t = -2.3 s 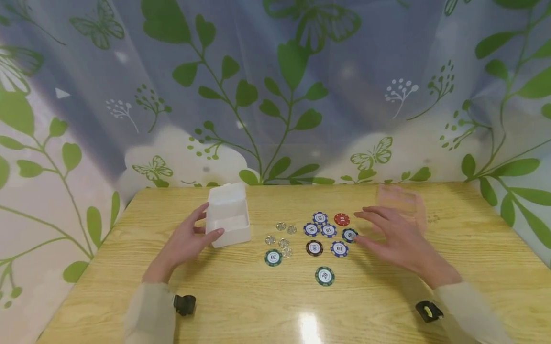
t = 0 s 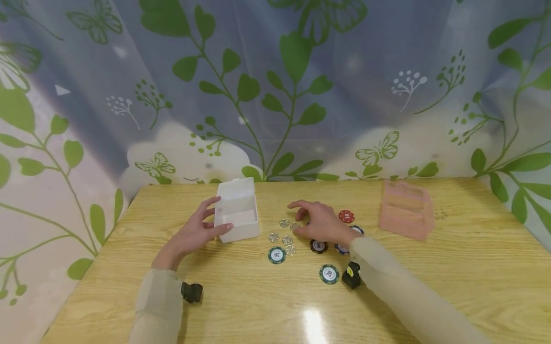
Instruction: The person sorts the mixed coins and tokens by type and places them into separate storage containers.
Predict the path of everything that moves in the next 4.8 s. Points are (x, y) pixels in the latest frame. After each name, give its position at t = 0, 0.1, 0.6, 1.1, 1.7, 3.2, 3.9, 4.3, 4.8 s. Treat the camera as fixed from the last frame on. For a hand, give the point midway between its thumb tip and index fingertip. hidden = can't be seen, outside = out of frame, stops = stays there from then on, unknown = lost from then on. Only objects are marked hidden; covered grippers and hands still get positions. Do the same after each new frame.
right hand: (290, 216) (289, 217) (290, 222) (291, 224) (291, 224) (294, 228) (301, 228) (294, 224) (287, 221)

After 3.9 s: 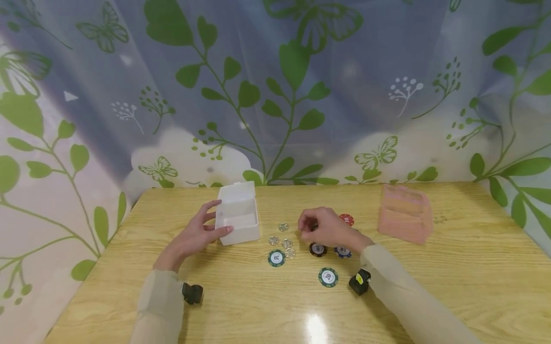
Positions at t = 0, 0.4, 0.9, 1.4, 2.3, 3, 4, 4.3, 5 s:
silver coin: (300, 230) (296, 226) (286, 225) (273, 223) (257, 218) (254, 222) hidden hidden hidden
right hand: (301, 231) (294, 227) (286, 224) (274, 220) (259, 214) (257, 213) (269, 206) (275, 207) (280, 217)

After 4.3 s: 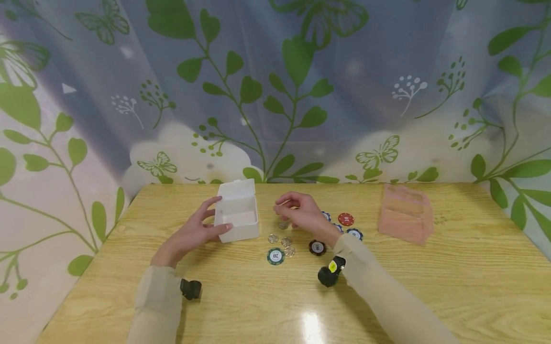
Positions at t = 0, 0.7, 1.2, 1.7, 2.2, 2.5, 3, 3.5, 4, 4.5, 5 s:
right hand: (275, 205) (280, 215) (279, 219) (279, 222) (279, 222) (280, 222) (281, 224) (282, 223) (281, 222) (282, 217) (280, 213)

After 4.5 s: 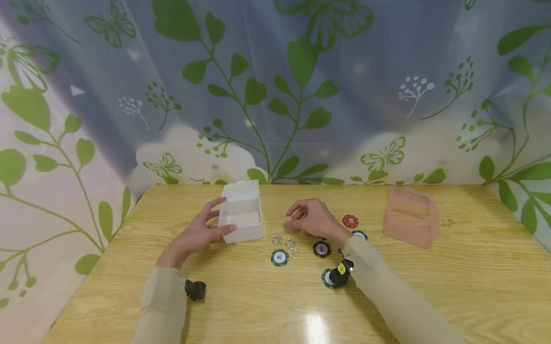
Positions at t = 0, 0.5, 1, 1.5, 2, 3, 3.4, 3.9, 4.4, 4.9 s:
silver coin: (288, 223) (285, 217) (279, 215) (272, 213) (262, 209) (255, 211) hidden hidden hidden hidden
right hand: (286, 218) (284, 214) (278, 211) (272, 210) (266, 206) (257, 206) (257, 206) (258, 208) (261, 210) (273, 216)

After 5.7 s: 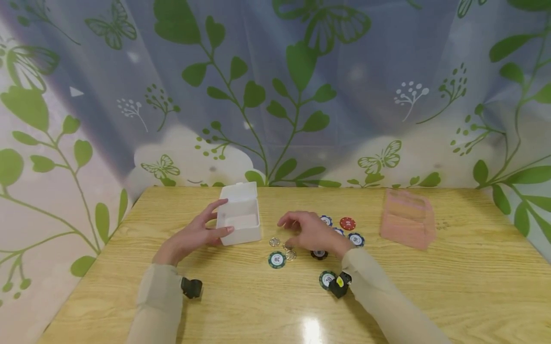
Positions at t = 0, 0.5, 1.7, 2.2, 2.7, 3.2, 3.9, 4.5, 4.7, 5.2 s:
silver coin: (288, 246) (289, 239) (289, 239) (288, 238) (290, 238) (289, 239) (291, 236) (288, 231) (287, 228) (281, 221)
right hand: (281, 232) (284, 230) (286, 234) (286, 234) (287, 235) (287, 236) (291, 233) (286, 226) (286, 223) (281, 217)

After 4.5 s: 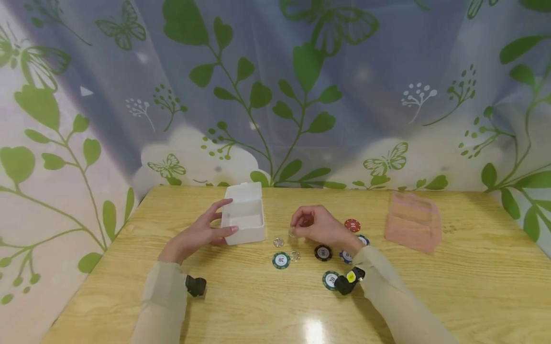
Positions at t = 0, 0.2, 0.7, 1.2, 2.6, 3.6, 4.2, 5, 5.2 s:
silver coin: (293, 231) (292, 229) (286, 222) (280, 220) (263, 211) (259, 212) hidden hidden hidden
right hand: (291, 227) (290, 224) (286, 218) (281, 216) (266, 208) (261, 207) (261, 206) (269, 210) (271, 213)

